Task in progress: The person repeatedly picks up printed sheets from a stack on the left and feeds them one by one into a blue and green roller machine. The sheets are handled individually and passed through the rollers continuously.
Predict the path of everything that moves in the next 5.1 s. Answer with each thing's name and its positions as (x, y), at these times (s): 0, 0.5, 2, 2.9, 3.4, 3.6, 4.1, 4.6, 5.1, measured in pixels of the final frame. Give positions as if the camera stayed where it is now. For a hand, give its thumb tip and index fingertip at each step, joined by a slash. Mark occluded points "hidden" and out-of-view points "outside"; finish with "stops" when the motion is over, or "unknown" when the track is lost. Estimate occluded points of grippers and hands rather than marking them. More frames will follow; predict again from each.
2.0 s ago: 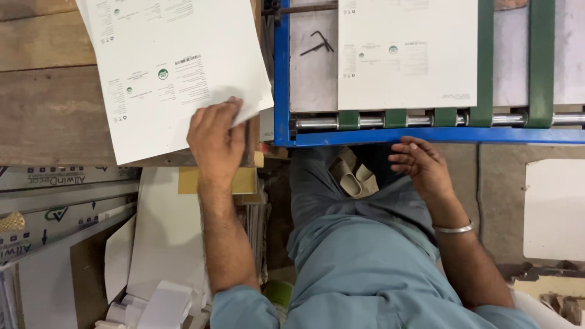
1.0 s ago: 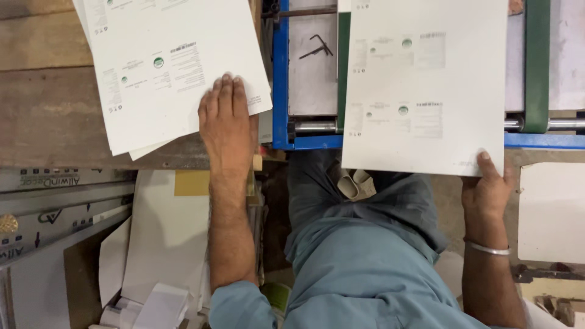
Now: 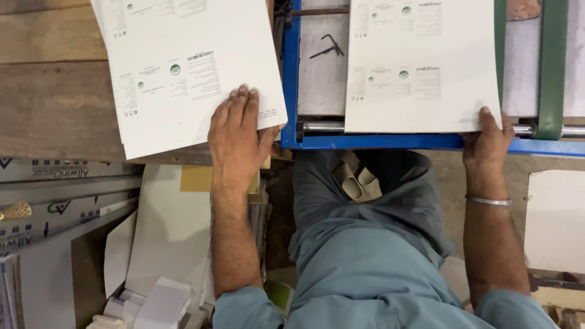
white printed sheet: (422, 37) (424, 17) hidden hidden hidden hidden hidden hidden hidden
white printed sheet: (190, 50) (190, 48) (421, 55) (411, 20) (411, 20) hidden hidden hidden hidden
white printed sheet: hidden hidden (186, 46) (225, 67) (360, 69) (426, 58) (421, 68) (420, 35) (424, 27)
white printed sheet: hidden hidden hidden hidden (200, 62) (193, 52) (190, 52) (194, 53) (283, 76)
left hand: (275, 126)/(252, 94) (269, 120)/(255, 92) (264, 127)/(254, 101) (303, 150)/(298, 124) (307, 140)/(281, 109) (289, 128)/(261, 97) (279, 122)/(266, 112) (269, 117)/(267, 116) (372, 175)/(372, 155)
right hand: (484, 108)/(487, 100) (488, 51)/(504, 34) (470, 146)/(480, 134) (381, 158)/(367, 142) (464, 131)/(469, 115) (494, 147)/(501, 136) (485, 167)/(484, 162) (463, 107)/(458, 101) (376, 149)/(364, 136)

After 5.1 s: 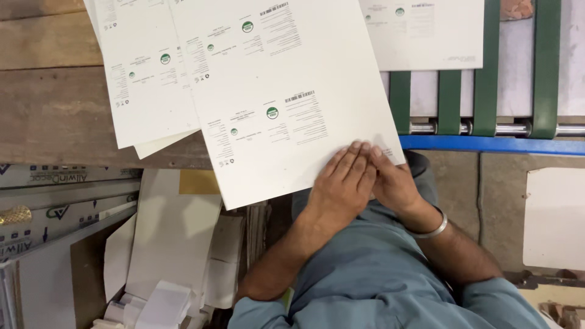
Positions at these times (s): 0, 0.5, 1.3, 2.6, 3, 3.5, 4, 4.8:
white printed sheet: (282, 75) (447, 48) (419, 51) hidden hidden hidden hidden hidden
white printed sheet: (146, 50) (146, 50) (181, 49) (423, 57) (421, 84) (420, 54) (429, 20) (429, 20)
white printed sheet: hidden hidden hidden (177, 39) (181, 41) (178, 44) (184, 47) (315, 70)
left hand: (372, 175)/(371, 155) (253, 107)/(239, 81) (254, 110)/(247, 104) (289, 119)/(276, 90) (264, 102)/(264, 95) (262, 115)/(251, 93) (257, 121)/(252, 102) (322, 145)/(295, 106)
right hand: (375, 149)/(364, 135) (501, 134)/(516, 119) (472, 138)/(477, 128) (493, 140)/(506, 125) (473, 196)/(481, 187) (473, 144)/(479, 135) (437, 143)/(424, 137) (439, 135)/(430, 127)

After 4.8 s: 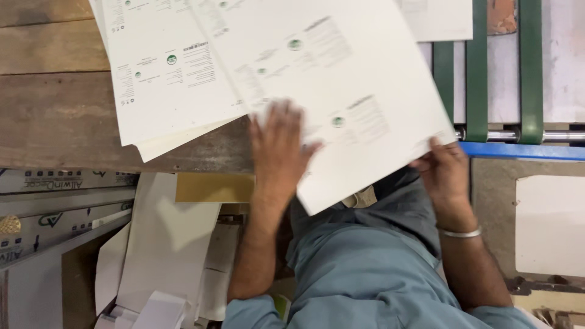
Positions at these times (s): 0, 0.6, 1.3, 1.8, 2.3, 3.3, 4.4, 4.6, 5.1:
white printed sheet: (320, 73) (420, 78) (416, 29) (416, 29) hidden hidden hidden hidden hidden
white printed sheet: (169, 44) (194, 37) (194, 41) (271, 71) (417, 67) (416, 40) outside outside hidden
white printed sheet: hidden hidden hidden (185, 35) (185, 35) (185, 35) (189, 13) (263, 30) (434, 49)
left hand: (323, 147)/(298, 109) (265, 109)/(260, 98) (269, 116)/(255, 94) (350, 159)/(351, 132) (280, 122)/(271, 96) (258, 114)/(244, 91) (247, 113)/(246, 87) (343, 126)/(338, 102) (256, 109)/(244, 87)
right hand: (434, 140)/(425, 132) (468, 196)/(464, 191) (439, 147)/(429, 143) (384, 161)/(370, 141) (484, 152)/(491, 138) (462, 117)/(471, 110) (379, 99)/(366, 88) (346, 122)/(342, 104) (485, 130)/(498, 117)

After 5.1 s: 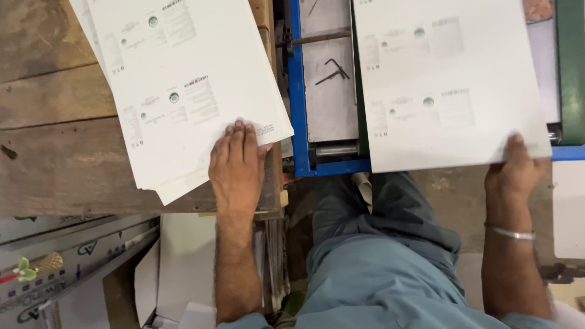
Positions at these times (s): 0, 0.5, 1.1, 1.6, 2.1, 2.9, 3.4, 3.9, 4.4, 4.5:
white printed sheet: (448, 59) (442, 63) (453, 48) (453, 48) hidden hidden hidden hidden hidden hidden
white printed sheet: (183, 66) (169, 86) (191, 102) (346, 129) (482, 103) (460, 70) outside outside hidden hidden
white printed sheet: hidden hidden hidden (186, 108) (199, 94) (195, 97) (223, 52) (288, 85) (522, 65) (495, 69)
white printed sheet: hidden hidden hidden hidden hidden hidden hidden (410, 127) (410, 127) (381, 139)
left hand: (263, 147)/(248, 128) (263, 154)/(247, 143) (247, 150)/(248, 151) (370, 199)/(353, 169) (258, 150)/(243, 142) (257, 159)/(252, 145) (265, 158)/(265, 138) (341, 177)/(339, 164) (311, 131)/(306, 110) (302, 134)/(300, 119)
right hand: (511, 137)/(525, 122) (502, 118)/(517, 106) (391, 168)/(379, 161) (431, 155)/(425, 141) (511, 186)/(509, 176) (482, 130)/(470, 124) (435, 161)/(422, 152) (390, 189)/(376, 167) (550, 157)/(563, 142) (534, 171)/(546, 157)

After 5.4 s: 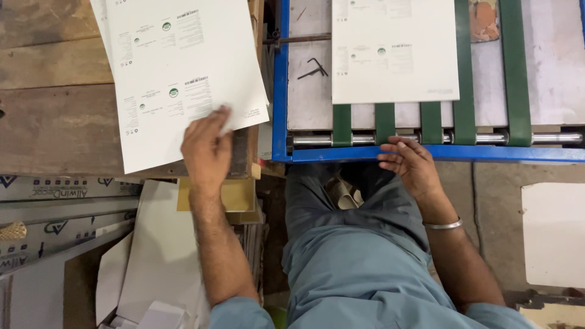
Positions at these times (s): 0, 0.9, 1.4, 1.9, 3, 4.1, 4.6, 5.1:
white printed sheet: (185, 57) (411, 59) (403, 62) (406, 34) hidden hidden hidden hidden
white printed sheet: hidden (181, 58) (192, 51) (198, 56) (388, 48) (394, 35) stops
white printed sheet: hidden hidden hidden hidden (199, 65) (190, 64) (307, 68) (410, 57)
white printed sheet: hidden hidden hidden hidden hidden hidden (185, 69) (199, 64)
left hand: (231, 129)/(229, 108) (252, 125)/(247, 112) (259, 127)/(256, 112) (260, 128)/(255, 109) (258, 129)/(250, 106) (215, 124)/(212, 105) (356, 170)/(345, 138) (261, 124)/(254, 114)
right hand: (401, 144)/(390, 139) (463, 150)/(476, 136) (449, 153)/(459, 142) (452, 101)/(450, 94) (462, 118)/(476, 104) (421, 144)/(410, 140) (384, 142)/(383, 127) (467, 145)/(489, 131)

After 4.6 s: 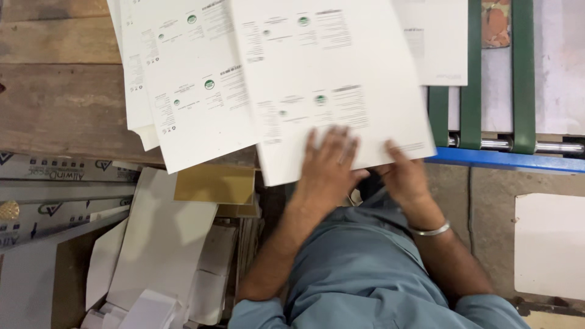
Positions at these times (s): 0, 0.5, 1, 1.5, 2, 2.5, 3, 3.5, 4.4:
white printed sheet: (329, 62) (427, 59) (416, 83) (410, 46) (410, 46) (410, 46) hidden hidden hidden
white printed sheet: (197, 59) (211, 55) (210, 54) (210, 54) (305, 68) (424, 68) (413, 98) (410, 64) (421, 55)
white printed sheet: hidden hidden hidden hidden (167, 71) (167, 71) (207, 38) (200, 57) (306, 133)
left hand: (362, 171)/(353, 138) (269, 119)/(264, 109) (271, 121)/(257, 100) (257, 117)/(251, 99) (365, 168)/(358, 138) (276, 96)/(255, 65) (263, 105)/(258, 83) (263, 104)/(251, 84) (384, 212)/(385, 181)
right hand: (391, 144)/(390, 129) (471, 152)/(494, 139) (444, 194)/(455, 180) (428, 151)/(419, 148) (384, 140)/(376, 124) (478, 159)/(492, 145) (456, 200)/(461, 190) (452, 152)/(451, 144) (384, 164)/(378, 147)

